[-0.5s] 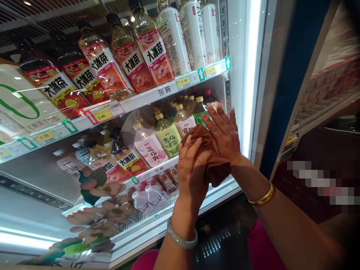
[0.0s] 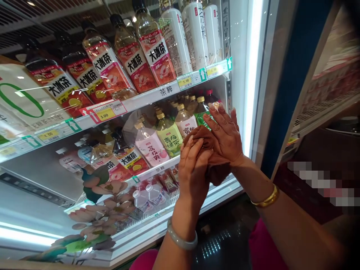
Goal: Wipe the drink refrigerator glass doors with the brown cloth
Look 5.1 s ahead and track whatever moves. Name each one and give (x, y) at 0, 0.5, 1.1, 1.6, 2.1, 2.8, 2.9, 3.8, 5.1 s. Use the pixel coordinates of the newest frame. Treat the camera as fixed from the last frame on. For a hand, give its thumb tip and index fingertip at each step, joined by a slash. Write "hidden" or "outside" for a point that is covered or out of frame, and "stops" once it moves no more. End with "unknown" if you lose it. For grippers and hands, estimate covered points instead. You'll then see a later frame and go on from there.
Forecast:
brown cloth: (206, 153) (192, 137) (194, 143) (200, 140) (208, 138) (221, 135) (229, 127) (178, 153) (129, 152)
left hand: (208, 158)/(213, 151) (202, 152)/(190, 129) (206, 165)/(192, 132) (191, 159)/(186, 134) (195, 159)/(182, 135) (193, 159)/(170, 136) (190, 159)/(166, 137) (168, 170)/(156, 143) (116, 185)/(90, 158)
right hand: (210, 131)/(204, 114) (196, 193)/(188, 149) (195, 157)/(186, 151) (200, 152)/(197, 144) (205, 152)/(206, 142) (212, 149)/(216, 132) (216, 139)/(225, 117) (176, 166)/(170, 159) (135, 164)/(112, 162)

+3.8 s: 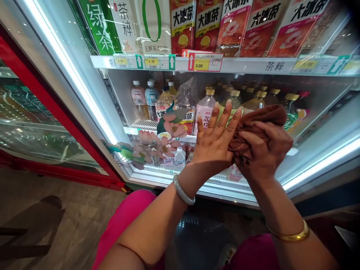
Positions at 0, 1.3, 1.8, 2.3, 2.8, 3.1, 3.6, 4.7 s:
brown cloth: (256, 132) (223, 104) (202, 95) (182, 107) (145, 25) outside outside outside
left hand: (228, 141)/(240, 112) (186, 127)/(191, 91) (185, 130)/(177, 94) (161, 121)/(146, 79) (130, 73)/(96, 5) (125, 76)/(98, 7) (75, 14)/outside outside
right hand: (239, 142)/(247, 132) (216, 118)/(208, 104) (190, 125)/(185, 96) (170, 123)/(158, 100) (134, 62)/(112, 40) (146, 22)/(128, 5) (112, 9)/outside outside

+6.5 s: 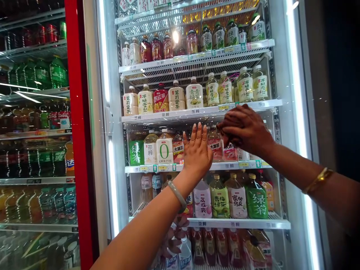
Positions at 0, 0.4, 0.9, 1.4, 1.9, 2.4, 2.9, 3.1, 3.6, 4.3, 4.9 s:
brown cloth: (236, 125) (244, 137) (257, 136) (267, 130) (279, 123) (292, 125) (286, 134) (274, 137) (282, 135) (283, 139) (281, 133)
left hand: (207, 147)/(206, 126) (220, 147)/(219, 126) (233, 147)/(233, 125) (248, 145)/(246, 122) (253, 149)/(257, 124) (253, 153)/(258, 130) (253, 154)/(255, 133) stops
right hand: (226, 137)/(222, 133) (238, 146)/(232, 143) (251, 146)/(242, 139) (258, 141)/(251, 133) (271, 132)/(266, 123) (280, 132)/(275, 121) (275, 142)/(270, 133) (265, 146)/(261, 137) (272, 143)/(269, 133) (270, 149)/(263, 139) (269, 137)/(272, 120)

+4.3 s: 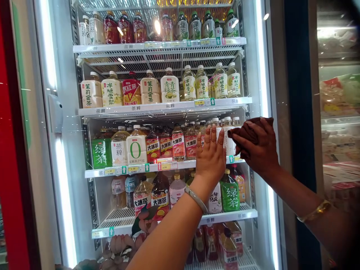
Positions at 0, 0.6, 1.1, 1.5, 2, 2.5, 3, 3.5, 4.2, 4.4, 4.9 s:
brown cloth: (250, 135) (248, 129) (244, 141) (259, 145) (256, 131) (245, 131) (240, 157) (243, 167) (228, 186) (216, 187) (188, 192)
left hand: (223, 149)/(223, 129) (223, 149)/(223, 129) (223, 148)/(223, 129) (223, 148)/(223, 129) (223, 148)/(223, 129) (223, 148)/(223, 129) (222, 148)/(222, 130) (220, 154)/(221, 137) (209, 184)/(209, 167) (197, 189)/(196, 172) (167, 201)/(168, 184)
right hand: (240, 145)/(233, 136) (239, 133)/(241, 117) (234, 146)/(230, 136) (247, 146)/(246, 137) (245, 134)/(243, 127) (233, 136)/(231, 129) (229, 163)/(227, 156) (233, 171)/(232, 165) (218, 189)/(214, 183) (206, 194)/(202, 189) (176, 202)/(171, 196)

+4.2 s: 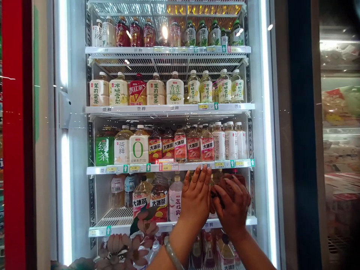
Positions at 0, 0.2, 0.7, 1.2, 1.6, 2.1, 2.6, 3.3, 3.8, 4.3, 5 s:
brown cloth: (228, 190) (217, 191) (188, 194) (184, 192) (188, 214) (181, 212) (183, 205) (178, 210) hidden hidden (201, 203)
left hand: (209, 187)/(210, 170) (197, 191)/(198, 174) (167, 202)/(169, 185) (162, 207)/(162, 188) (159, 211)/(156, 194) (159, 212)/(157, 195) (159, 214)/(158, 197) (159, 214)/(158, 197) (158, 215)/(158, 197) (158, 215)/(158, 197) (162, 217)/(160, 200)
right hand: (218, 192)/(215, 186) (206, 197)/(203, 191) (175, 203)/(171, 197) (173, 198)/(170, 192) (177, 218)/(173, 215) (173, 220)/(168, 217) (171, 212)/(168, 207) (165, 217)/(164, 214) unknown

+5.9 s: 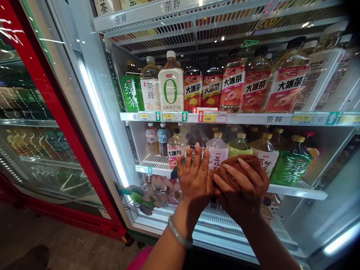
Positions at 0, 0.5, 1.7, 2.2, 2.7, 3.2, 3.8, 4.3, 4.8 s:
brown cloth: (241, 175) (253, 171) (270, 167) (295, 167) (278, 169) (247, 173) (237, 170) (246, 168) (267, 169)
left hand: (206, 169)/(207, 151) (207, 171)/(210, 153) (209, 174)/(217, 157) (216, 175)/(224, 156) (217, 176)/(225, 157) (208, 173)/(214, 154) (204, 172)/(209, 154) stops
right hand: (219, 178)/(217, 176) (230, 175)/(231, 171) (245, 171)/(247, 165) (273, 167)/(283, 157) (253, 172)/(257, 166) (225, 178)/(224, 175) (216, 175)/(215, 172) (225, 175)/(225, 171) (246, 171)/(248, 167)

